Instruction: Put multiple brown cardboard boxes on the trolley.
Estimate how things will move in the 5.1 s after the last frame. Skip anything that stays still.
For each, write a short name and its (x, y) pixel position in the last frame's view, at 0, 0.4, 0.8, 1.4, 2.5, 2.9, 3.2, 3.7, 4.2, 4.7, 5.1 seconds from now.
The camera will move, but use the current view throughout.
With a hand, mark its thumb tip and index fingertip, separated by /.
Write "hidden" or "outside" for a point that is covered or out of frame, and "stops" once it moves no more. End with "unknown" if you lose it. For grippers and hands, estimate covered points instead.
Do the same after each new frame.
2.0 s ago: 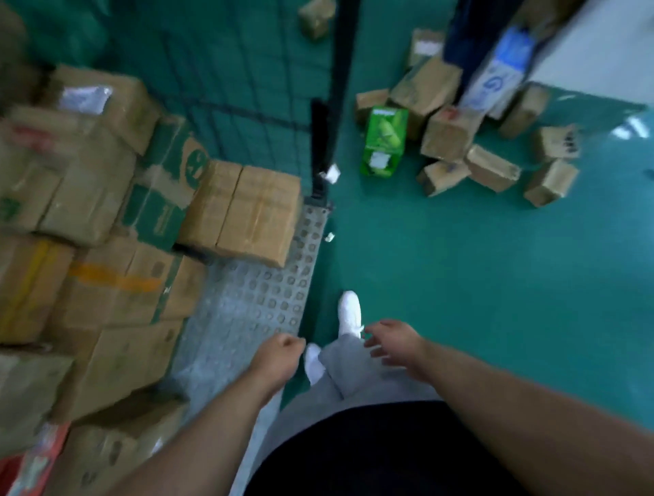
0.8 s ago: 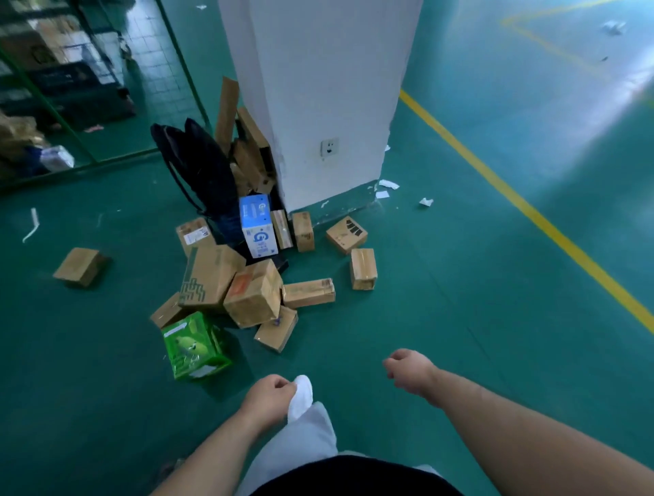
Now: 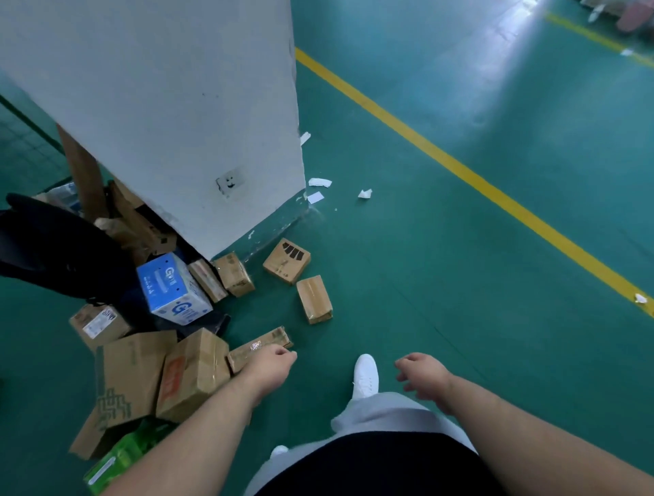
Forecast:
small taped brown box with white label: (315, 300) (315, 300) (315, 300) (315, 300) (285, 361) outside outside hidden hidden hidden hidden
left hand: (292, 352)/(291, 368) (280, 308)/(286, 317) (280, 301)/(284, 308) (310, 309)/(312, 321) (260, 435)/(269, 411) outside unknown
right hand: (403, 367)/(398, 375) (368, 263)/(368, 270) (328, 281)/(331, 288) (320, 281)/(313, 275) (253, 300)/(272, 317) outside outside unknown

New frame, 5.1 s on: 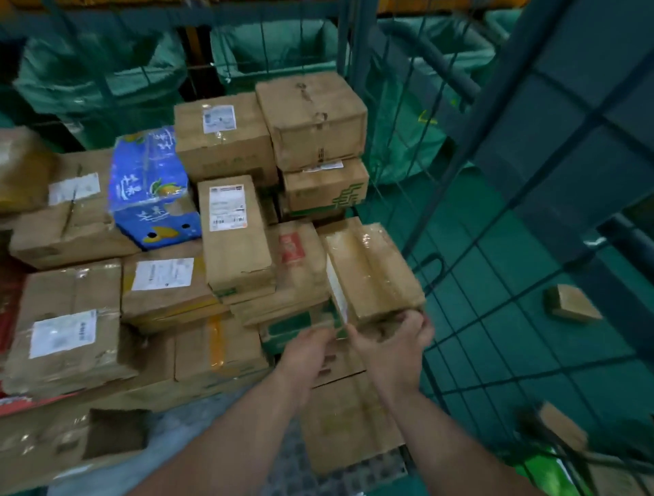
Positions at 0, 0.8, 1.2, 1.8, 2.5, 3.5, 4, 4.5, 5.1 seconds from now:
small taped brown box with white label: (372, 276) (361, 241) (354, 243) (351, 236) stops
left hand: (330, 328)/(336, 331) (317, 313)/(321, 321) (282, 281)/(287, 292) (297, 302)/(301, 304) outside unknown
right hand: (344, 329)/(396, 319) (347, 262)/(383, 266) (364, 253)/(377, 270) (378, 258)/(370, 271) outside unknown

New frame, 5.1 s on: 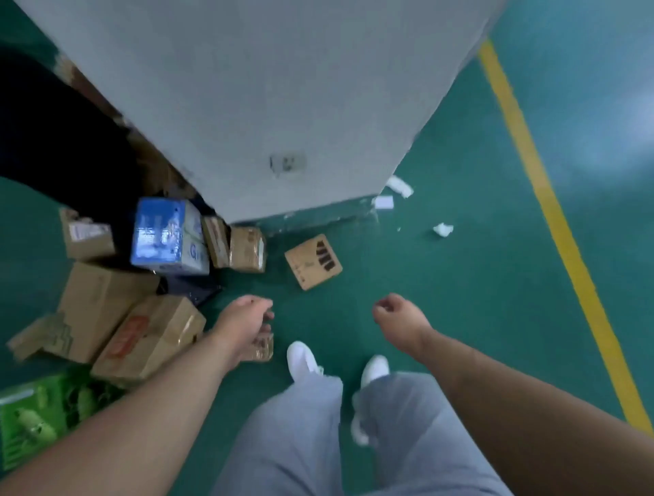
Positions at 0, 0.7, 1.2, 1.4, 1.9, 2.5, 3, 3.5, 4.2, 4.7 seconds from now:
square brown box with black fan print: (313, 262) (313, 262) (321, 296) (339, 334) (290, 392) outside hidden hidden hidden hidden
left hand: (268, 302)/(270, 307) (304, 296)/(299, 296) (303, 298)/(302, 309) (314, 340)/(319, 351) (251, 465)/(268, 471) unknown
right hand: (376, 309)/(373, 310) (346, 284)/(348, 276) (338, 282)/(343, 289) (360, 320)/(364, 328) (334, 368)/(347, 366) outside unknown

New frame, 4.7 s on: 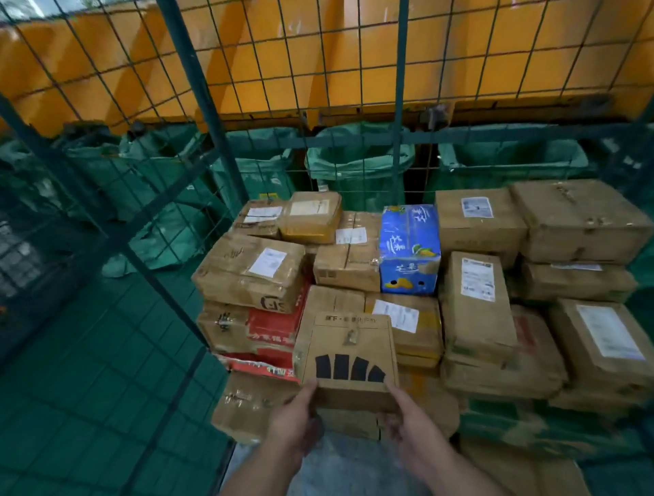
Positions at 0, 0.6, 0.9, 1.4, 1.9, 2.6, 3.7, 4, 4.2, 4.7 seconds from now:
square brown box with black fan print: (350, 358) (324, 301) stops
left hand: (318, 379)/(320, 403) (292, 319)/(295, 319) (290, 329)/(297, 334) (404, 470)/(406, 488) unknown
right hand: (379, 383)/(379, 386) (341, 327)/(341, 324) (329, 341)/(349, 334) outside unknown

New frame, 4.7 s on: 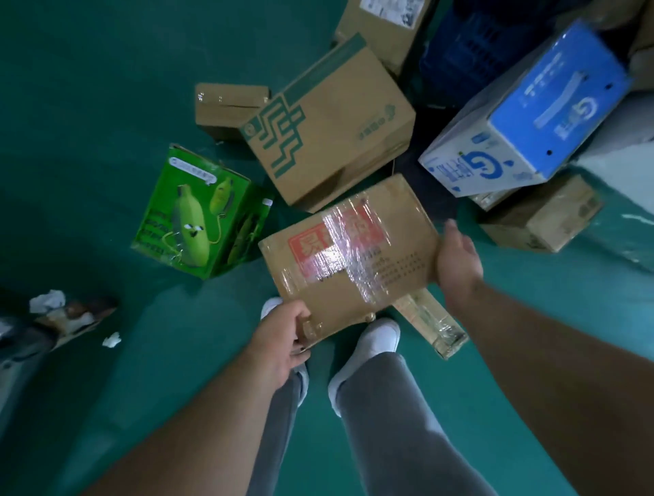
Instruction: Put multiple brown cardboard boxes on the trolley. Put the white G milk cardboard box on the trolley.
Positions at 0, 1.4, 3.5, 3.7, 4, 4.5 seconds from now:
brown box with red VIP print: (350, 261) hidden outside outside outside outside

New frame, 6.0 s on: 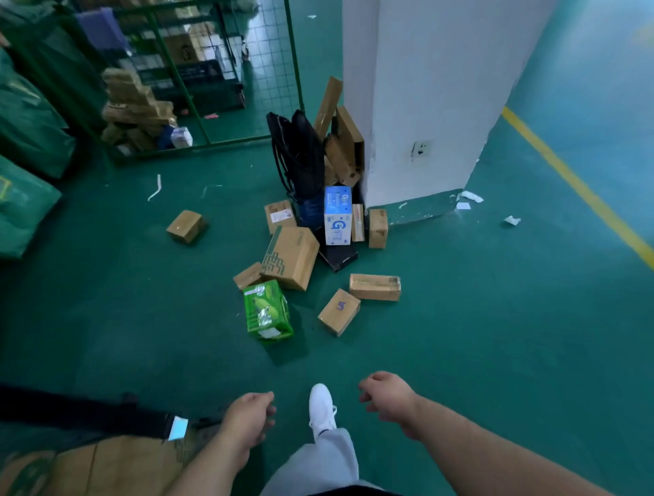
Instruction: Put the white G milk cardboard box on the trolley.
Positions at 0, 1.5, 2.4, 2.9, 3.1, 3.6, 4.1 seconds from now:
white and blue G milk box: (338, 215) (338, 215) (338, 215) (341, 243) (350, 245) (348, 232) (333, 321)
left hand: (271, 396)/(274, 406) (306, 175)/(308, 181) (321, 198)/(323, 213) (330, 235)/(336, 233) (330, 231)/(332, 233) (332, 211)/(332, 213) (370, 323)/(369, 329)
right hand: (367, 385)/(362, 391) (357, 179)/(357, 182) (349, 194)/(353, 195) (337, 189)/(344, 196) (349, 193)/(360, 205) (344, 173)/(355, 187) (353, 263)/(360, 269)

